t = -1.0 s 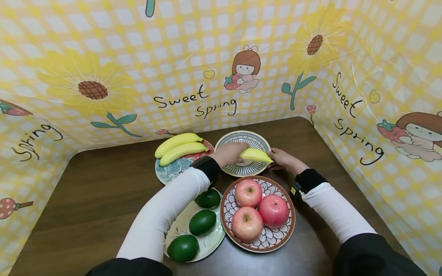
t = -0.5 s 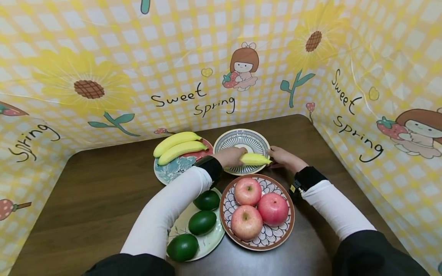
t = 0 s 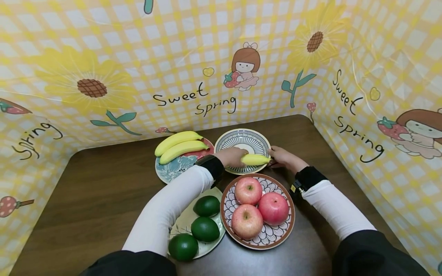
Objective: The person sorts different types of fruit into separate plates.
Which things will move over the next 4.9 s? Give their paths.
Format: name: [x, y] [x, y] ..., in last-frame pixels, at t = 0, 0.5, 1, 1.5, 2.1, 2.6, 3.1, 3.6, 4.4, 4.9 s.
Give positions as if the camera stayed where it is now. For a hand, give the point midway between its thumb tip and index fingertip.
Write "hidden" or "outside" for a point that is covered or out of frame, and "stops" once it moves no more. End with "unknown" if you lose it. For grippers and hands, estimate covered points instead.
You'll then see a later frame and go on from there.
yellow banana: [183, 149] [183, 149] [183, 149] [188, 149] [190, 151] [218, 137] [242, 143] [245, 150] stops
left hand: [239, 160] [211, 135] [174, 146] [181, 150] [183, 151] [209, 138] [232, 140] [237, 148] [234, 143] [176, 118]

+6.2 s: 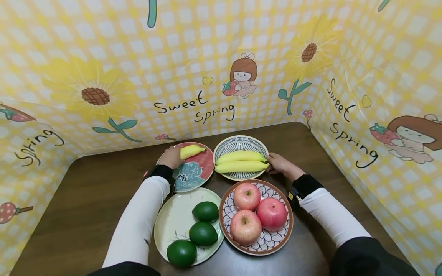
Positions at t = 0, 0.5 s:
yellow banana: [184, 152] [190, 137]
left hand: [176, 155] [186, 140]

